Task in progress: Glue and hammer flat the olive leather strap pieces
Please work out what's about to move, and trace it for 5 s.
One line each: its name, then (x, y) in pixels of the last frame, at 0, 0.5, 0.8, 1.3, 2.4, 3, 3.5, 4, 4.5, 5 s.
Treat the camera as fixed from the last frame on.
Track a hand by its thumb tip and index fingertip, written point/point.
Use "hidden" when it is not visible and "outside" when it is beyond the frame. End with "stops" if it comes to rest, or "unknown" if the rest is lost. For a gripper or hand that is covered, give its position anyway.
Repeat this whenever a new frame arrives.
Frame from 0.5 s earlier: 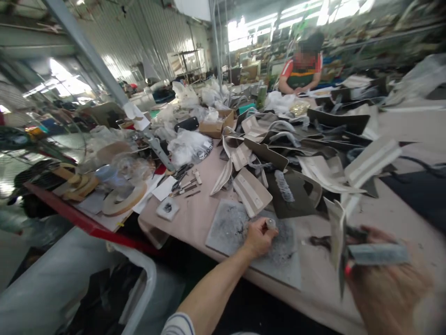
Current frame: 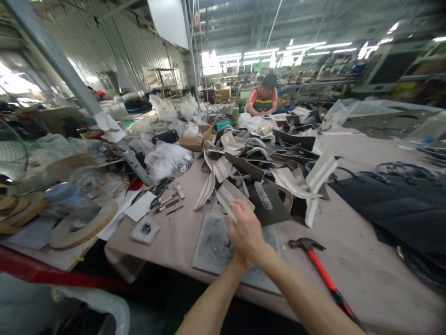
red-handled claw hammer: (321, 270) (321, 270) (321, 270) (321, 270) (321, 270) (321, 270) (332, 276) (351, 254) (435, 239) (337, 277)
small metal punch tool: (257, 235) (257, 235) (253, 235) (261, 231) (268, 231) (270, 231) (275, 236) stops
olive leather panel with handle: (233, 197) (227, 201) (303, 259) (278, 285) (277, 277) (277, 275) (282, 281) stops
left hand: (260, 241)/(261, 238) (262, 242)/(262, 239) (260, 238)/(260, 236) (269, 236)/(265, 232) (276, 237)/(273, 231) (275, 237)/(274, 233) (276, 243)/(280, 241) stops
right hand: (226, 220)/(226, 210) (230, 190)/(233, 194) (287, 222)/(279, 222) (297, 274)/(282, 260) (280, 279)/(269, 261) (274, 276)/(268, 261) (328, 275)/(331, 270) (349, 266)/(348, 280) (374, 254)/(367, 267) (333, 278)/(335, 280)

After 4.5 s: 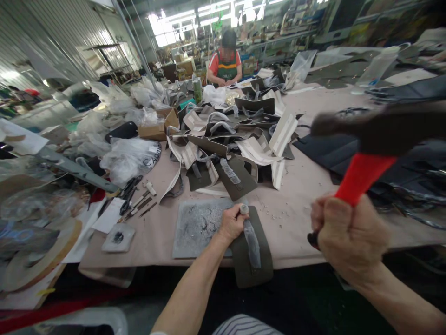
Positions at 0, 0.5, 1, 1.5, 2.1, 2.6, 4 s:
red-handled claw hammer: (355, 181) (297, 229) (297, 232) (297, 232) (297, 232) (297, 232) (297, 206)
small metal punch tool: (244, 210) (243, 212) (226, 203) (225, 203) (231, 205) (233, 208) (238, 212)
olive leather panel with handle: (252, 248) (251, 249) (244, 257) (250, 249) (244, 246) (243, 246) (246, 251)
left hand: (246, 216)/(249, 214) (246, 217)/(249, 215) (233, 202)/(231, 202) (234, 207)/(231, 204) (238, 208)/(235, 204) (240, 212)/(238, 210) (240, 218)/(243, 216)
right hand: (311, 208)/(309, 219) (294, 231)/(297, 231) (252, 239)/(251, 241) (254, 236)/(256, 228) (236, 248)/(246, 231) (236, 254)/(236, 239) (290, 217)/(293, 228)

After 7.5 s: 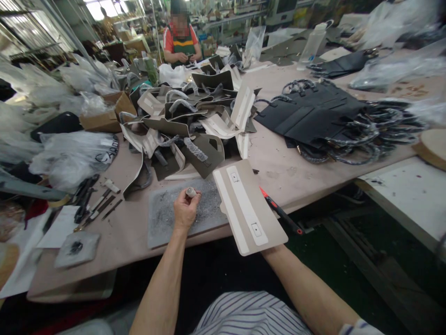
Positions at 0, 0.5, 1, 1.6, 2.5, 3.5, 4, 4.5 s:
red-handled claw hammer: (275, 207) (275, 207) (275, 207) (275, 207) (275, 207) (258, 193) (253, 167) hidden
small metal punch tool: (190, 194) hidden hidden (181, 193) (205, 185) (211, 187) stops
olive leather panel with handle: (200, 154) (200, 154) (200, 154) (213, 189) (220, 215) (223, 221) stops
left hand: (199, 195)/(196, 192) (196, 194)/(194, 194) (192, 195)/(197, 196) (188, 192)/(185, 189) (213, 187)/(208, 182) (214, 192)/(216, 190) (213, 193)/(216, 192) (214, 193)/(217, 194)

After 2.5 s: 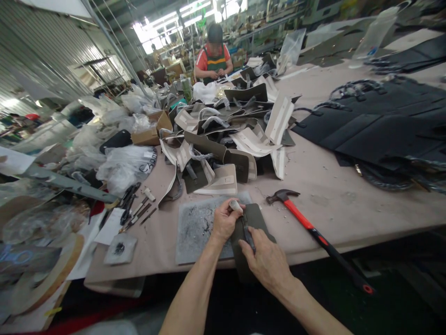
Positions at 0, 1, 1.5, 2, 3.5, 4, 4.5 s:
red-handled claw hammer: (305, 222) (301, 223) (300, 198) hidden (313, 231) stops
small metal punch tool: (235, 206) (241, 208) (241, 209) (242, 210) (208, 198) (223, 209) (214, 209)
left hand: (244, 210)/(239, 202) (244, 214)/(247, 212) (244, 216)/(247, 215) (244, 216)/(248, 217) (219, 200)/(215, 198) (231, 212)/(228, 209) (223, 210)/(221, 208)
right hand: (244, 240)/(247, 229) (299, 228)/(305, 226) (296, 213)/(300, 225) unknown

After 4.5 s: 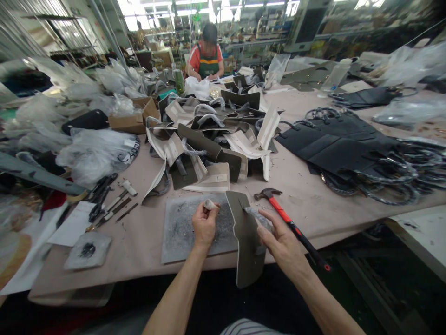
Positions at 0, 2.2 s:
small metal punch tool: (208, 206) (239, 205)
left hand: (217, 207)/(215, 205) (240, 210)/(244, 209)

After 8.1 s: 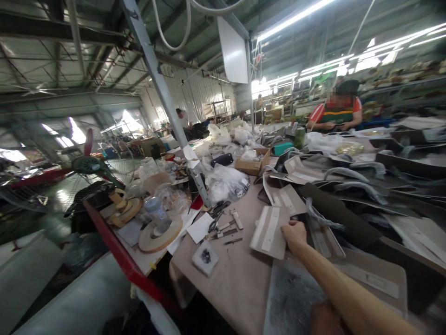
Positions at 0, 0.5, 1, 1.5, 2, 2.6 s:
small metal punch tool: hidden hidden (378, 307) (399, 323) (404, 326) (406, 328)
olive leather panel with handle: (270, 232) (317, 290) outside outside outside outside

